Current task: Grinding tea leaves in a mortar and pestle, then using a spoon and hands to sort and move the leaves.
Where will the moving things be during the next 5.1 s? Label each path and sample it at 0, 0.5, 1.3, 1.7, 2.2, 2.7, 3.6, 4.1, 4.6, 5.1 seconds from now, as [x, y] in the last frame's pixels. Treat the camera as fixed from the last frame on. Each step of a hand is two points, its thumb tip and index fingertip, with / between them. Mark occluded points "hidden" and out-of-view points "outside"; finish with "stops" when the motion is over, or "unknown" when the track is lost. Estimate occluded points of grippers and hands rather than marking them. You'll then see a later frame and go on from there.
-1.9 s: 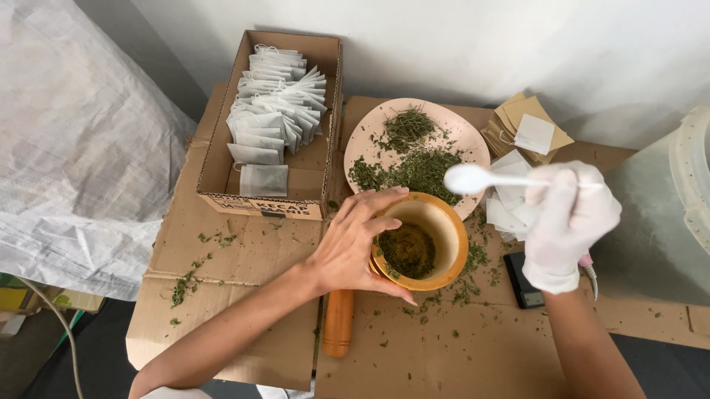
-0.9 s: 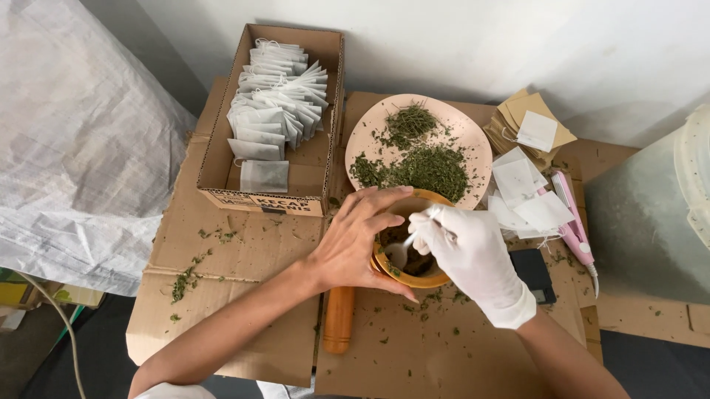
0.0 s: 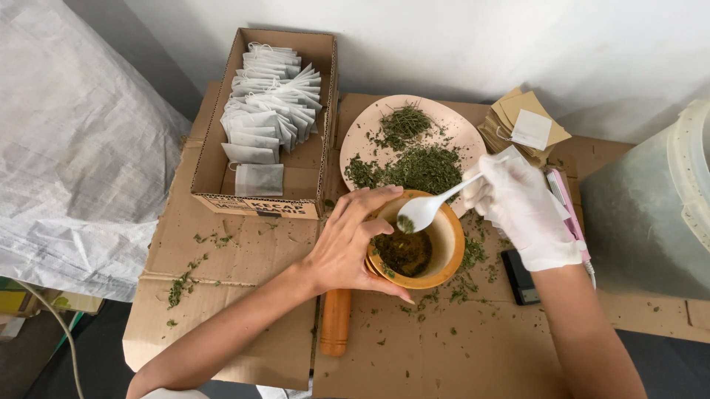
white plastic spoon: [437, 201] [468, 149] [423, 249] [403, 234] [420, 214] [442, 194] [410, 249] [416, 238] [418, 216] [422, 233]
left hand: [412, 301]/[393, 231] [413, 302]/[396, 231] [412, 302]/[395, 226] [413, 302]/[393, 226] [413, 302]/[383, 232] [412, 305]/[397, 218] [410, 302]/[400, 200] [411, 305]/[403, 206] [418, 305]/[393, 195] [423, 305]/[413, 207]
right hand: [484, 158]/[464, 181] [490, 158]/[488, 160] [427, 242]/[432, 246] [413, 212]/[417, 234] [459, 171]/[445, 195] [497, 154]/[473, 170] [425, 253]/[426, 252] [433, 208]/[431, 222] [462, 194]/[450, 205] [431, 226]/[430, 205]

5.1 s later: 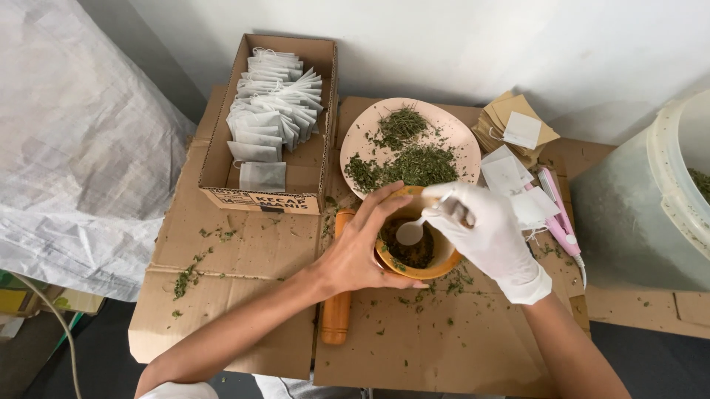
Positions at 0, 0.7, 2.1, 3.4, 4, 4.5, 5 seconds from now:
white plastic spoon: [419, 223] [300, 203] [243, 217] stops
yellow-orange wooden mortar: [417, 232] [291, 233] [242, 241] stops
pink plate of tea leaves: [410, 160] [415, 161] [416, 204] stops
left hand: [421, 287]/[411, 195] [324, 286]/[277, 225] [390, 256]/[426, 243] [413, 226]/[415, 225] [417, 227]/[419, 220] [412, 225]/[415, 199] [406, 221]/[411, 200]
right hand: [429, 213]/[427, 193] [430, 229]/[434, 215] [436, 219]/[432, 208] [428, 228]/[425, 209] [428, 226]/[428, 224] [440, 153]/[442, 149] [426, 161]/[433, 135]

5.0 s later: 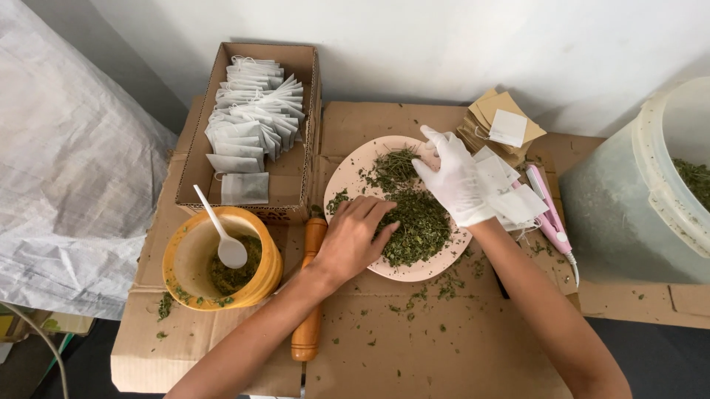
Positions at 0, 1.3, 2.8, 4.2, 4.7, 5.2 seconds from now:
left hand: [391, 226]/[395, 205] [400, 230]/[402, 222] [397, 223]/[397, 201] [377, 223]/[393, 213] stops
right hand: [409, 163]/[414, 137] [412, 219]/[413, 214] [413, 195]/[408, 190] [426, 230]/[421, 202] [405, 230]/[407, 218] [422, 178]/[425, 178]

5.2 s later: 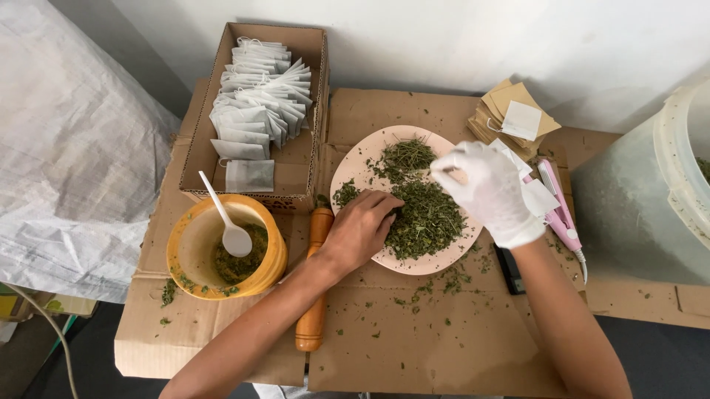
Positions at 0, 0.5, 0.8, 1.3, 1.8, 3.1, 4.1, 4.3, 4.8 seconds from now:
left hand: [390, 218]/[400, 206] [396, 223]/[401, 208] [398, 233]/[402, 210] [398, 222]/[404, 216] [399, 223]/[403, 216] [398, 220]/[402, 214] [393, 224]/[397, 211] [390, 227]/[392, 212] [386, 217]/[396, 212]
right hand: [434, 172]/[437, 171] [414, 195]/[414, 176] [420, 221]/[418, 208] [440, 222]/[442, 207] [458, 214]/[459, 203] [435, 188]/[434, 179] [412, 163]/[410, 133] [409, 206]/[408, 176] [431, 204]/[423, 192]

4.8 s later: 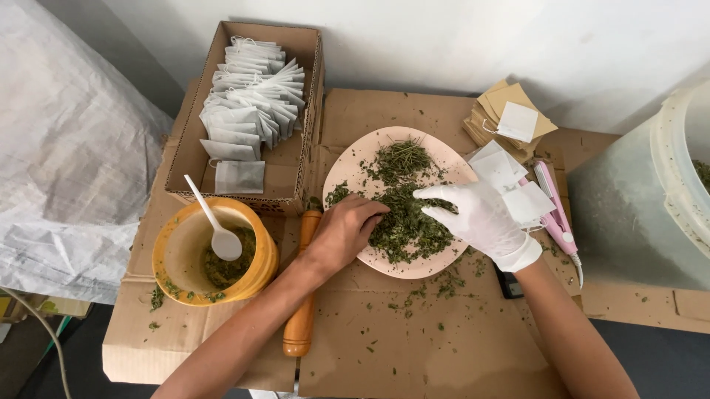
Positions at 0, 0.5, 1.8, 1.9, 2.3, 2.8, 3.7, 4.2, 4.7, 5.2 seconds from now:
left hand: [378, 220]/[388, 215] [368, 213]/[392, 197] [372, 222]/[379, 220] [375, 221]/[382, 220] [372, 224]/[381, 215] [380, 237]/[387, 219] [377, 222]/[388, 205] [378, 216]/[381, 213] [377, 221]/[379, 207] [366, 226]/[375, 214]
right hand: [423, 207]/[416, 195] [410, 206]/[403, 199] [394, 218]/[389, 209] [395, 216]/[393, 212] [418, 184]/[415, 184] [394, 198]/[394, 189] [393, 209]/[391, 207] [401, 205]/[396, 201] [417, 151]/[415, 136] [408, 222]/[405, 202]

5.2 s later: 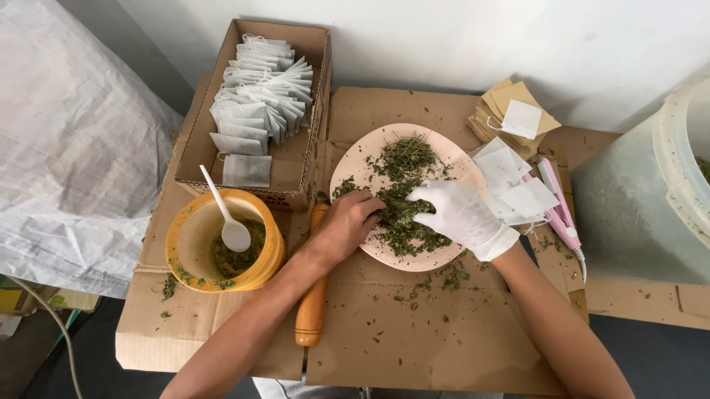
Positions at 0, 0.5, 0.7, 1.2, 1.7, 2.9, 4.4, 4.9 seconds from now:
left hand: [372, 219]/[381, 207] [387, 221]/[397, 203] [384, 228]/[396, 213] [383, 223]/[392, 214] [393, 218]/[394, 213] [386, 204]/[391, 178] [386, 210]/[393, 203] [387, 210]/[392, 203]
right hand: [413, 216]/[411, 196] [426, 222]/[423, 192] [431, 216]/[421, 199] [403, 228]/[407, 226] [404, 217]/[406, 211] [383, 193]/[389, 183] [437, 203]/[417, 192] [407, 220]/[407, 222]

